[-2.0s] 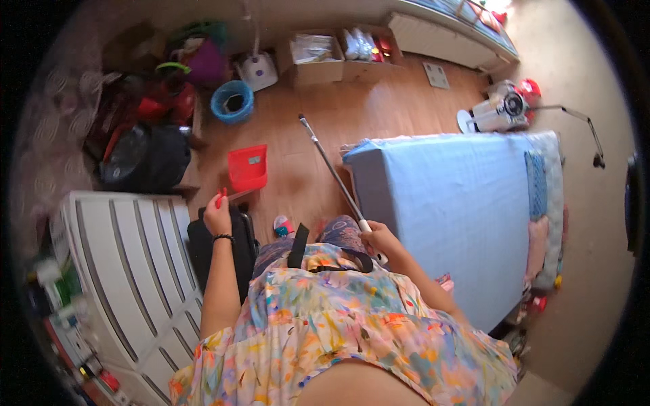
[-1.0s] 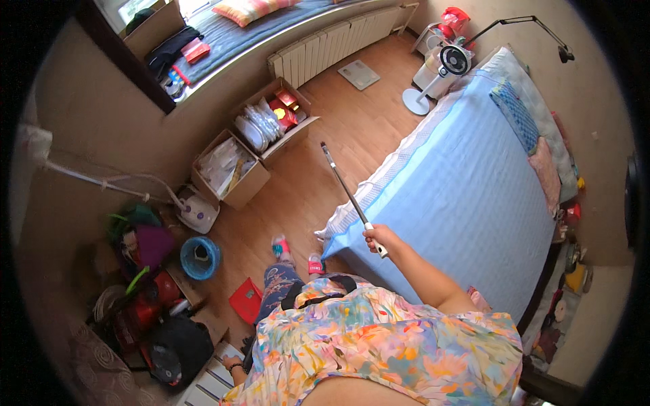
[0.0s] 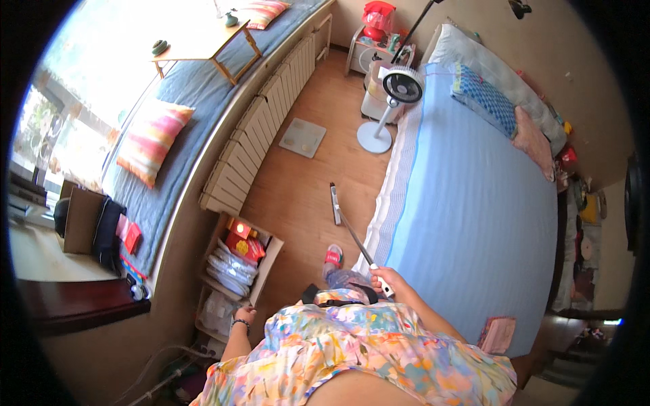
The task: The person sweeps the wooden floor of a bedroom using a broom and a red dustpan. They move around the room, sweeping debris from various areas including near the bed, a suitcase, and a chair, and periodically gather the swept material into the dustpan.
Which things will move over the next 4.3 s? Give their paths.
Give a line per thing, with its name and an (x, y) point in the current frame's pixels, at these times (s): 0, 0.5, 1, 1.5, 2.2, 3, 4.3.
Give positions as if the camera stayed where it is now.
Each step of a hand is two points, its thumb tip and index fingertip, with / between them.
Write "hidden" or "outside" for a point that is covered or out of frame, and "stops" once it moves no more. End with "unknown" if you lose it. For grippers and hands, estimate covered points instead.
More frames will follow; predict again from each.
long-handled broom: (354, 236) (350, 122) (332, 60) (337, 33) (341, 50) (342, 57) (342, 85)
left hand: (255, 311)/(253, 309) (272, 207)/(271, 205) (259, 93)/(253, 91) (254, 88)/(249, 89) (253, 87)/(248, 88) (254, 89)/(248, 90) (255, 78)/(252, 80)
right hand: (371, 272)/(373, 271) (370, 151)/(370, 154) (347, 75)/(346, 77) (340, 41)/(341, 41) (340, 55)/(342, 54) (368, 60)/(364, 60) (351, 100)/(354, 96)

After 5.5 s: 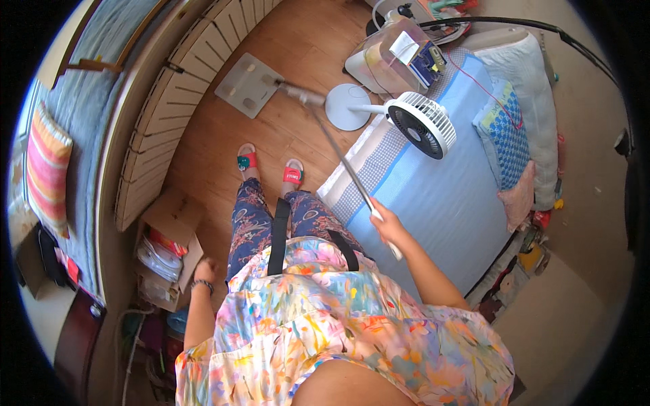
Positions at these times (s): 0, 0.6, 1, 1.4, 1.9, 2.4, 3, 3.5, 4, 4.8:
long-handled broom: (340, 156) (344, 196) (319, 226) (313, 227) (233, 195) (225, 234) (242, 249) (240, 280) (229, 288) (202, 320)
left hand: (217, 268)/(214, 267) (230, 274)/(230, 273) (232, 291)/(232, 289) (228, 307)/(230, 307) (247, 305)/(248, 303) (281, 315)/(283, 315) (278, 312)/(282, 312) (289, 315)/(291, 313) (293, 311)/(297, 308) (290, 305)/(293, 301)
right hand: (372, 218)/(373, 198) (376, 250)/(378, 232) (343, 266)/(346, 253) (320, 260)/(328, 247) (277, 219)/(270, 199) (272, 243)/(262, 227) (294, 254)/(282, 237) (268, 287)/(264, 280) (238, 288)/(245, 293) (206, 318)/(207, 315)

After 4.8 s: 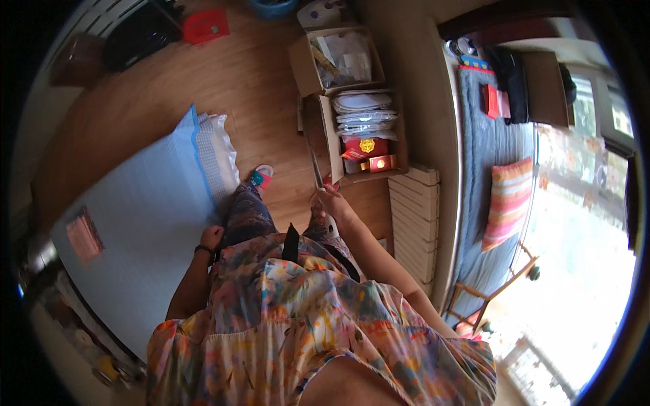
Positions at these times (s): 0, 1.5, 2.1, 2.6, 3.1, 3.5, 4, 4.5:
long-handled broom: (314, 162) (276, 145) (316, 213) (264, 106) (273, 98) (246, 77) (280, 77) (187, 67)
left hand: (222, 229)/(221, 232) (343, 298)/(343, 296) (340, 291)/(341, 288) (317, 286)/(320, 283) (265, 284)/(269, 283) (255, 275)/(257, 274) (229, 215)/(232, 214) (221, 222)/(224, 222)
right hand: (320, 191)/(318, 190) (335, 129)/(331, 124) (344, 181)/(341, 178) (332, 72)/(312, 69) (297, 54)/(291, 52) (324, 73)/(317, 65) (285, 107)/(290, 109) (215, 78)/(222, 78)

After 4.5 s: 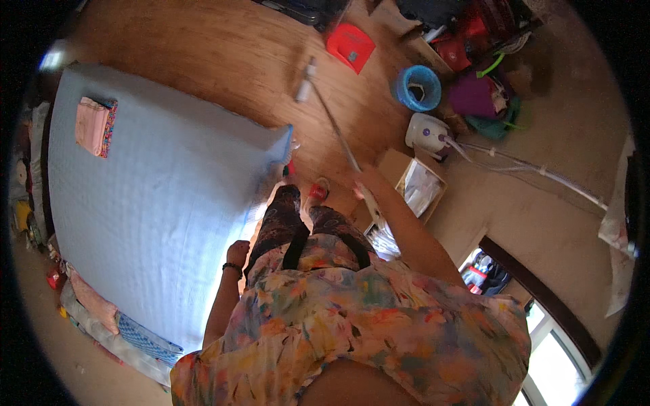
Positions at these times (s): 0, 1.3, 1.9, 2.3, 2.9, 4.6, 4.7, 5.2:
long-handled broom: (336, 130) (421, 150) (423, 138) (397, 90) (374, 20) (319, 29) (321, 28) (235, 14)
red long-handled dustpan: (348, 47) (348, 47) (347, 46) (319, 44) (252, 82) (227, 80) (225, 82) (237, 86)
left hand: (246, 248)/(248, 248) (315, 9)/(309, 1) outside (281, 21)/(284, 15) (205, 77)/(201, 67) (181, 99)/(173, 106) (180, 100)/(171, 106) (183, 103)/(174, 101)
right hand: (350, 173)/(353, 179) (413, 183)/(414, 187) (414, 170)/(413, 169) (406, 135)/(405, 126) (379, 48)/(382, 48) (342, 48)/(337, 50) (353, 48)/(349, 51) (241, 17)/(244, 20)

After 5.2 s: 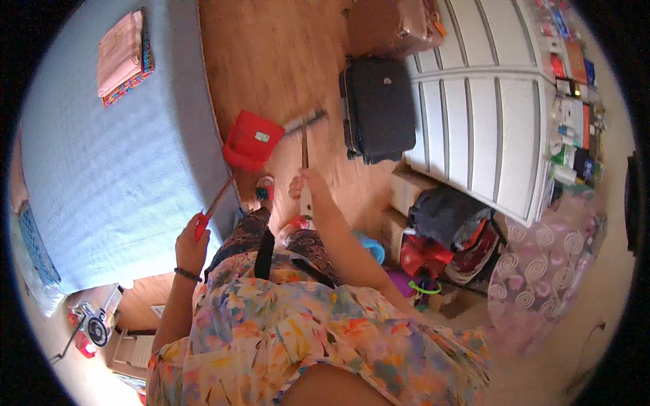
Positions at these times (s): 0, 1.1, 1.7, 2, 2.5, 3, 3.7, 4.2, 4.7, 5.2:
long-handled broom: (305, 157) (351, 47) (311, 172) (286, 199) (279, 63) (299, 97) (303, 86) (284, 18) (260, 11) (239, 41)
red long-handled dustpan: (251, 143) (272, 182) (311, 238) (322, 248) (309, 231) (295, 221) (269, 176) (248, 153) (242, 143) (225, 110)
left hand: (206, 233)/(198, 214) (300, 251)/(287, 247) (360, 291)/(350, 292) (376, 291)/(364, 293) (366, 285)/(359, 289) (352, 282)/(343, 284) (312, 250)/(301, 251) (289, 227)/(276, 228) (268, 210)/(255, 210) (242, 177)/(226, 171)
right hand: (305, 169)/(304, 175) (367, 66)/(370, 73) (373, 144)/(366, 138) (306, 164)/(308, 161) (341, 45)/(341, 42) (340, 55)/(338, 55) (349, 44)/(345, 43) (345, 0)/(341, 1) outside (276, 12)/(277, 13)

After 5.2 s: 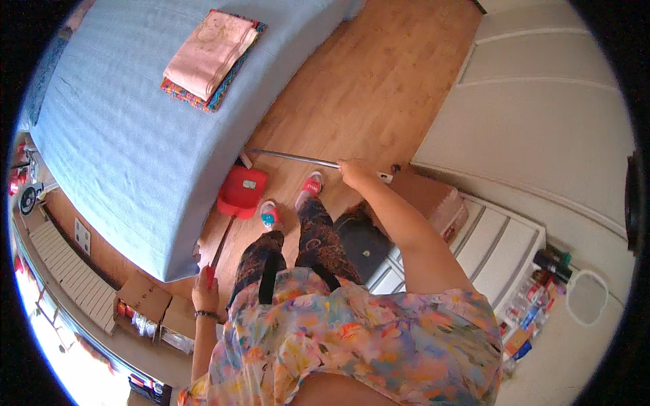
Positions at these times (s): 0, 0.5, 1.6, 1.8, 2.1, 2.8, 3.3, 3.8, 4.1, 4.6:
long-handled broom: (300, 158) (391, 95) (385, 177) (365, 216) (348, 192) (408, 163) (422, 116) (449, 115) (461, 84) (481, 83)
red long-handled dustpan: (242, 194) (263, 178) (363, 78) (368, 64) (371, 59) (371, 63) (365, 70) (368, 60) (367, 59) (362, 68)
left hand: (214, 279)/(206, 265) (233, 266)/(223, 253) (312, 94)/(309, 83) (322, 64)/(325, 57) (321, 48)/(327, 41) (315, 48)/(319, 41) (306, 44)/(307, 37) (304, 51)/(306, 45) (312, 71)/(313, 68) (336, 125)/(330, 117)
right hand: (346, 167)/(346, 165) (423, 132)/(424, 134) (383, 245)/(383, 244) (353, 265)/(355, 268) (349, 187)/(348, 188) (390, 184)/(390, 189) (410, 128)/(411, 132) (442, 114)/(444, 116) (462, 110)/(461, 113) (480, 95)/(483, 98)

